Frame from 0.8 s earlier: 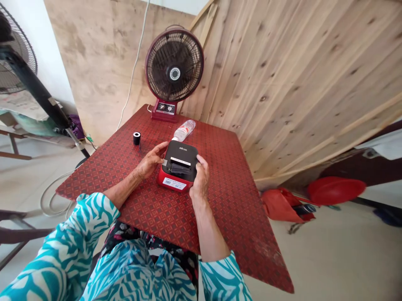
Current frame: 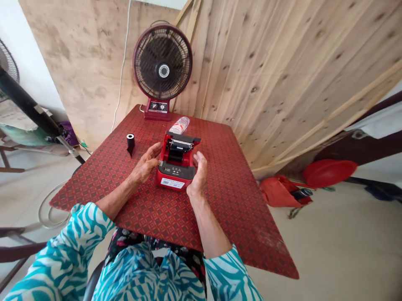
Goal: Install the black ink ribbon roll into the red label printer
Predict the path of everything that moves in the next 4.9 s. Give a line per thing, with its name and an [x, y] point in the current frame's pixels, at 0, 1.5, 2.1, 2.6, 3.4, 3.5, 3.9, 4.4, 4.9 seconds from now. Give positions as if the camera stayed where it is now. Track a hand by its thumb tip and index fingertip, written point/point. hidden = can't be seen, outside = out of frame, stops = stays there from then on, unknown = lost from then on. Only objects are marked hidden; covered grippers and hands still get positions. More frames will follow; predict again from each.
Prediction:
red label printer with black lid: [177, 165] [173, 158] stops
black ink ribbon roll: [131, 141] hidden hidden hidden [128, 136] [126, 138] [166, 146] [172, 154] [172, 156]
black ink ribbon roll: [176, 155] [179, 152] [147, 129] [146, 140] stops
left hand: [159, 164]/[162, 144] [171, 154]/[174, 151] [145, 132]/[145, 122] [144, 139]/[145, 132] [133, 139]/[128, 133] [132, 137]/[127, 132] [171, 150]/[171, 138] [177, 157]/[180, 157] [176, 159]/[179, 160]
right hand: [203, 158]/[196, 153] [194, 158]/[187, 153] [194, 160]/[189, 155] [193, 161]/[188, 155] stops

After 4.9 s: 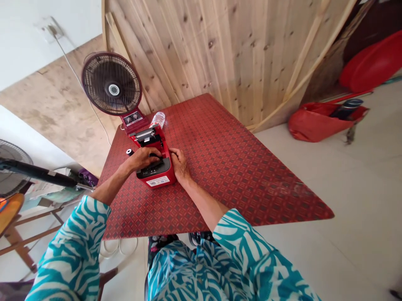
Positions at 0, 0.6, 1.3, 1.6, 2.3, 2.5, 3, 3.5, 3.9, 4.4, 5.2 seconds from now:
black ink ribbon roll: [155, 159] [156, 160] [155, 159] [153, 161] [153, 164] [152, 164] [148, 168] [153, 169] [152, 168] [154, 169] hidden
left hand: [158, 160]/[162, 159] [159, 159]/[162, 154] [150, 155]/[152, 153] [142, 164]/[148, 159] [139, 176]/[145, 162] [140, 176]/[146, 162] [141, 180]/[145, 161] [127, 165]/[129, 148] [121, 137]/[134, 130] [124, 137]/[135, 132] [137, 161]/[138, 151]
right hand: [172, 155]/[167, 152] [172, 154]/[167, 152] [172, 154]/[167, 152] [173, 153]/[169, 151] [162, 163]/[163, 166] [162, 162]/[164, 165] [161, 176]/[160, 178] [166, 181]/[162, 184] [164, 181]/[161, 183] [167, 182]/[163, 183] [167, 183]/[164, 186]

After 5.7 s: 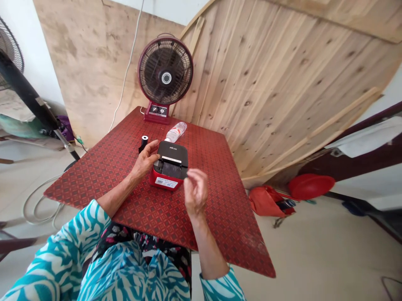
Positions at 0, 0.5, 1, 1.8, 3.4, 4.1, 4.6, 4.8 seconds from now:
left hand: [159, 155]/[159, 140] [161, 156]/[161, 140] [160, 157]/[160, 143] [161, 154]/[159, 144] [156, 161]/[159, 143] [157, 160]/[161, 145] [166, 148]/[164, 141] [163, 153]/[166, 150]
right hand: [186, 176]/[186, 171] [187, 159]/[188, 153] [185, 162]/[185, 152] [186, 159]/[189, 153] [194, 163]/[188, 158] [192, 164]/[184, 159] [191, 164]/[181, 158] [191, 163]/[181, 158]

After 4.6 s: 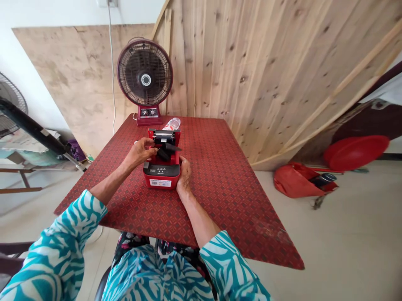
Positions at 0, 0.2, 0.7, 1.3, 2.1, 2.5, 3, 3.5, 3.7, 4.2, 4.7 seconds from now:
black ink ribbon roll: [164, 154] [164, 157] [165, 158] [166, 157] [122, 153] stops
black ink ribbon roll: [136, 144] [136, 144] [136, 144] [136, 144] [136, 144] [136, 144] [138, 147] [130, 145] [151, 149] [164, 154] [163, 159]
left hand: [157, 150]/[155, 144] [155, 155]/[158, 152] [163, 154]/[167, 155] [162, 157]/[166, 155] [125, 155]/[120, 149] [121, 142]/[119, 138] [137, 148]/[138, 145] [130, 143]/[138, 134] [152, 149]/[154, 142] [162, 155]/[166, 152] [165, 159]/[168, 159]

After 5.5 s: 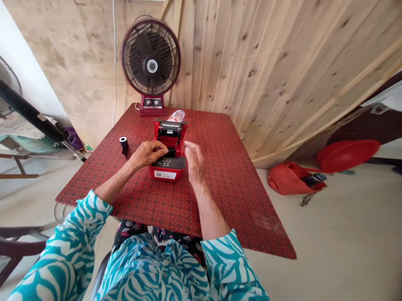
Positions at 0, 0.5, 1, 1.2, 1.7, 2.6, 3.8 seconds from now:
black ink ribbon roll: [169, 153] [167, 153] [165, 157] [165, 156] hidden hidden [145, 135]
left hand: [166, 151]/[167, 153] [165, 146]/[165, 150] [152, 133]/[154, 124] [157, 123]/[158, 114] [157, 148]/[156, 134] [155, 150]/[155, 137] [153, 155]/[155, 141]
right hand: [185, 149]/[182, 144] [174, 151]/[170, 156] [173, 170]/[167, 171] [172, 172]/[165, 172] [170, 174]/[165, 173] [183, 152]/[184, 145] [188, 154]/[183, 149]

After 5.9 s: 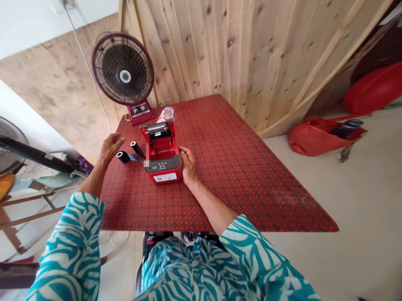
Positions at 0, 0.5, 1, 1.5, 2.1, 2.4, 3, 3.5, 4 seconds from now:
black ink ribbon roll: [122, 156] [121, 157] [134, 153] [163, 150] [163, 154] [163, 154] [163, 154] [160, 157] [156, 162]
left hand: [126, 142]/[123, 138] [126, 158]/[122, 154] [142, 160]/[133, 150] [165, 153]/[166, 146] [167, 153]/[169, 152] [166, 160]/[170, 159] [165, 154]/[163, 152] [163, 156]/[165, 152] [140, 157]/[142, 153]

